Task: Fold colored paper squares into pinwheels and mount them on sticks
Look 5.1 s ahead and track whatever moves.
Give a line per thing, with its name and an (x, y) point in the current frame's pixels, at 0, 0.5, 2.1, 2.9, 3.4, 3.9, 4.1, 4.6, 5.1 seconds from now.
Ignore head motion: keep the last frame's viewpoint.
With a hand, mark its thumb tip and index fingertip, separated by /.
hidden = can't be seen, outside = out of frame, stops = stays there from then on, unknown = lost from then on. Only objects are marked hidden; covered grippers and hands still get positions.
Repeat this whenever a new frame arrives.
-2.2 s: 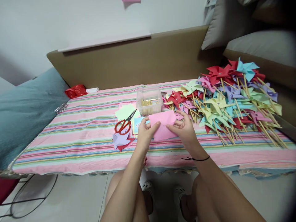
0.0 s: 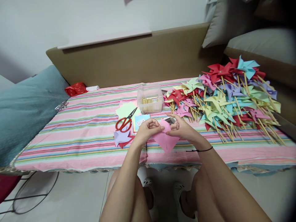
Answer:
pink paper pinwheel square: (166, 136) (165, 136) (162, 128) stops
left hand: (166, 128)/(159, 127) (167, 131)/(159, 127) (163, 122)/(150, 115) unknown
right hand: (166, 134)/(166, 116) (166, 133)/(166, 116) (164, 124)/(170, 112) stops

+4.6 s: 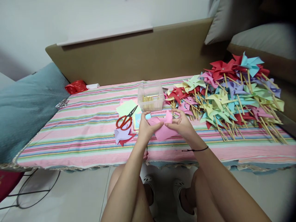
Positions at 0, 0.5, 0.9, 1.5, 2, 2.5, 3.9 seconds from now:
pink paper pinwheel square: (164, 126) (164, 126) (167, 121) (169, 122) (167, 123) (167, 124) (165, 124)
right hand: (165, 124)/(171, 111) (165, 122)/(172, 111) (169, 119)/(178, 111) (169, 119)/(177, 109) (168, 121)/(175, 110) (167, 122)/(174, 110) (166, 122)/(172, 109)

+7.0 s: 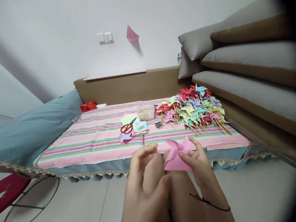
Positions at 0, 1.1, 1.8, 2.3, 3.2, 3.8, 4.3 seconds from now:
pink paper pinwheel square: (179, 155) (162, 151) (161, 144) (163, 144) (163, 144) (165, 145) (168, 145)
right hand: (179, 152)/(187, 137) (179, 144)/(183, 132) (165, 149)/(167, 149) (164, 146)/(167, 147) (165, 144)/(179, 136) (165, 144)/(179, 137) (167, 146)/(177, 135)

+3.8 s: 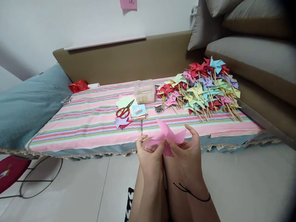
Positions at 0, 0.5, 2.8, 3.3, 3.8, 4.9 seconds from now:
pink paper pinwheel square: (166, 137) (170, 137) (146, 110) (145, 108) (142, 100) (146, 103)
left hand: (165, 139)/(147, 136) (160, 138)/(148, 134) (145, 108)/(135, 108) (144, 107)/(133, 107) (142, 98)/(131, 98) (145, 101)/(137, 102)

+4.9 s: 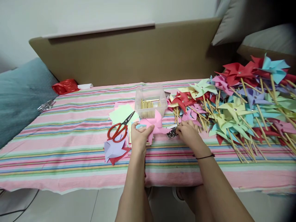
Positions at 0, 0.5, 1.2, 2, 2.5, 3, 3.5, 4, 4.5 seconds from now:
pink paper pinwheel square: (155, 126) (156, 126) (159, 127) (161, 126) (161, 125) (161, 124) (162, 125) (163, 124) (164, 123)
small metal pin: hidden hidden (179, 121) (174, 127) (162, 127) (162, 126) (169, 128) (166, 127) (166, 127)
left hand: (154, 125)/(141, 122) (155, 124)/(141, 122) (158, 125)/(145, 123) (161, 126)/(146, 123) (162, 126)/(147, 123) (162, 126)/(149, 122) (162, 126)/(148, 122) (165, 126)/(150, 121) (166, 125)/(151, 121)
right hand: (178, 130)/(177, 134) (177, 131)/(177, 135) (180, 121)/(180, 124) (176, 124)/(176, 124) (166, 128)/(166, 129) (166, 128)/(166, 130) (169, 129)/(170, 128) (169, 127)/(167, 127) (168, 127)/(167, 128)

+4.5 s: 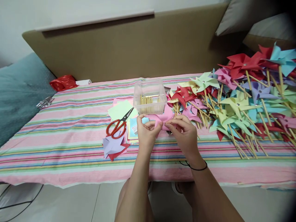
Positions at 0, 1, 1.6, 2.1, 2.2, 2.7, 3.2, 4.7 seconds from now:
pink paper pinwheel square: (162, 119) (162, 119) (163, 120) (164, 119) (164, 119) (167, 122) stops
right hand: (167, 123)/(165, 124) (167, 124)/(166, 125) (167, 124)/(166, 124) (168, 125)/(168, 125) (168, 125)/(168, 126) (168, 125)/(180, 117) (168, 125)/(180, 115) (169, 126)/(179, 112)

